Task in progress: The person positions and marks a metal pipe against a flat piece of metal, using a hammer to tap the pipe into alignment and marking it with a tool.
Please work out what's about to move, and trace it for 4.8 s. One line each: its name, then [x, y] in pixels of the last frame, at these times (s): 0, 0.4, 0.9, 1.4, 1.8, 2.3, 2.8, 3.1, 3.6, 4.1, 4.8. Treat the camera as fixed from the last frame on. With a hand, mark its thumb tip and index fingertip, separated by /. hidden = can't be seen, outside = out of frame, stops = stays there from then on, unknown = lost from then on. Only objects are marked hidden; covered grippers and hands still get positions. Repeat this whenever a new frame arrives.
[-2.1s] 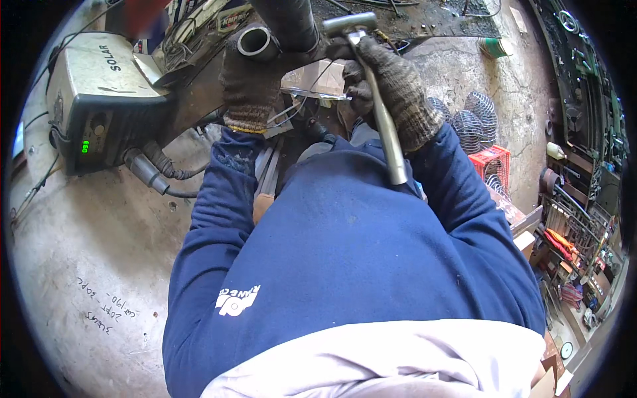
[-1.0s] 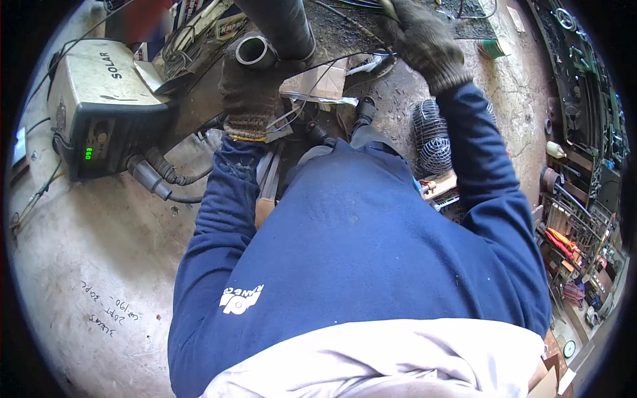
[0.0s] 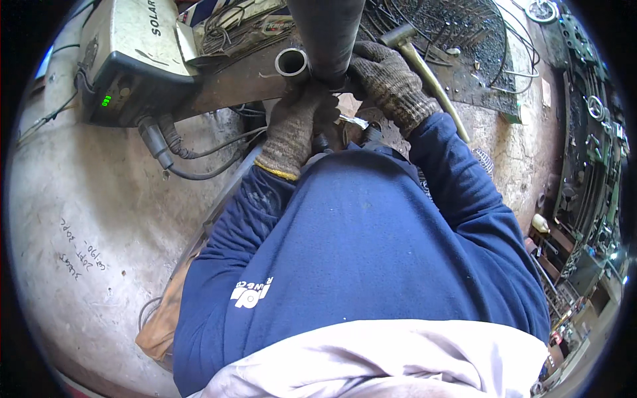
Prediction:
U-shaped bent metal rod: hidden [353, 125] [428, 60] [462, 56] [460, 63] [454, 59] [462, 13] outside outside outside outside
left hand: [324, 85]/[327, 85] [334, 113]/[339, 117] [420, 54]/[421, 69] [450, 95]/[447, 81] [446, 93]/[442, 82] [445, 95]/[434, 77] [452, 60]/[442, 35] [478, 27]/outside [476, 17]/outside [460, 38]/outside [352, 72]/[338, 5]
right hand: [344, 64]/[339, 58] [382, 52]/[365, 48] [462, 69]/[441, 63] [479, 93]/[455, 94] [477, 103]/[454, 101] [470, 102]/[450, 99] [480, 58]/[458, 50] [514, 36]/[488, 23] [528, 49]/[473, 29] [424, 78]/[419, 70] [427, 76]/[421, 67]

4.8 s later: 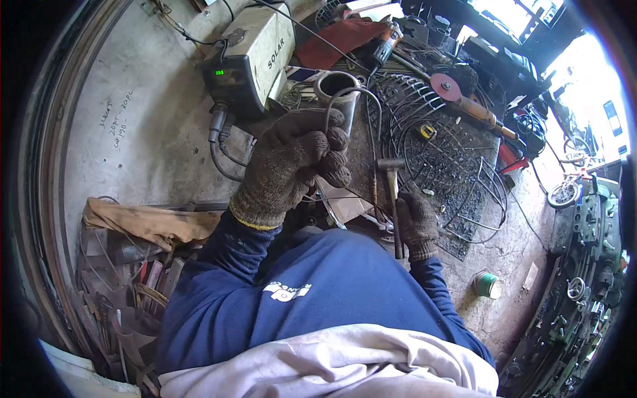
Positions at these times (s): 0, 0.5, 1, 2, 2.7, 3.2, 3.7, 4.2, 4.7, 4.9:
U-shaped bent metal rod: [356, 90] [301, 59] [301, 85] hidden hidden hidden hidden hidden hidden hidden
short thin metal rod: hidden hidden hidden hidden hidden hidden hidden [322, 112] [294, 153] [304, 173]
left hand: [315, 137]/[331, 115] [259, 108]/[281, 86] [286, 99]/[290, 91] [333, 94]/[336, 88] [306, 135]/[304, 133] [308, 126]/[303, 120] [318, 130]/[318, 129] [312, 115]/[313, 110] [284, 159]/[290, 157] [294, 177]/[302, 176]
right hand: [400, 203]/[402, 196] [405, 204]/[409, 197] [407, 205]/[412, 199] [412, 207]/[416, 198] [402, 205]/[404, 196] [403, 200]/[408, 192] [409, 205]/[414, 199] [409, 205]/[414, 196] [416, 203]/[421, 193] [391, 205]/[395, 193]

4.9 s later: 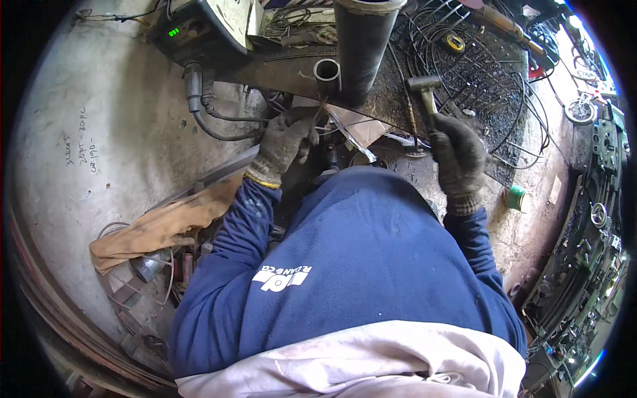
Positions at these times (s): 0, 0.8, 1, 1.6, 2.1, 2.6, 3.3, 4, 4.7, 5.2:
short thin metal rod: [320, 109] hidden hidden [345, 121] [340, 126] [339, 126] hidden hidden [292, 88] hidden
left hand: [309, 117]/[317, 113] [327, 97]/[325, 100] [331, 94]/[330, 101] [332, 120]/[328, 101] [347, 106]/[344, 88] [345, 102]/[344, 90] [345, 110]/[343, 93] [344, 106]/[348, 84] [297, 84]/[309, 83] [311, 23]/[311, 14]
right hand: [435, 134]/[437, 118] [324, 144]/[325, 134] [324, 138]/[328, 134] [327, 148]/[328, 149] [324, 142]/[326, 147] [324, 144]/[326, 145] [339, 136]/[349, 129] [332, 127]/[336, 125] [321, 141]/[324, 132] [358, 143]/[362, 138]

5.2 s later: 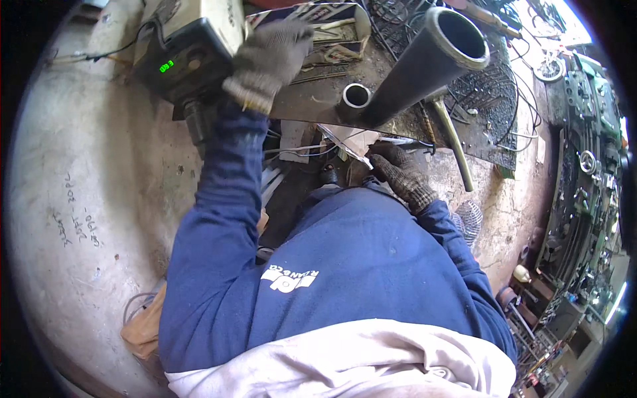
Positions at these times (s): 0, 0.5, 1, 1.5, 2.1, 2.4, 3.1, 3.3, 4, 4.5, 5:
short thin metal rod: [320, 78] [320, 78] [327, 70] [325, 70] [329, 70] [331, 73] [340, 10] [354, 21] [365, 83] [362, 133] [366, 144]
left hand: [313, 45]/[307, 34] [306, 81]/[307, 76] [302, 84]/[303, 81] [301, 84]/[299, 84] [300, 84]/[298, 81] [306, 82]/[305, 78] [306, 17]/[310, 8] [311, 29]/[314, 17] [308, 90]/[325, 87] [367, 149]/[367, 143] [366, 140]/[368, 129]
right hand: [373, 160]/[373, 153] [384, 165]/[383, 161] [386, 166]/[386, 161] [387, 165]/[389, 163] [390, 167]/[391, 166] [392, 172]/[393, 167] [393, 174]/[394, 170] [396, 179]/[399, 177] [397, 173]/[394, 167] [350, 182]/[344, 177] [351, 177]/[349, 173]

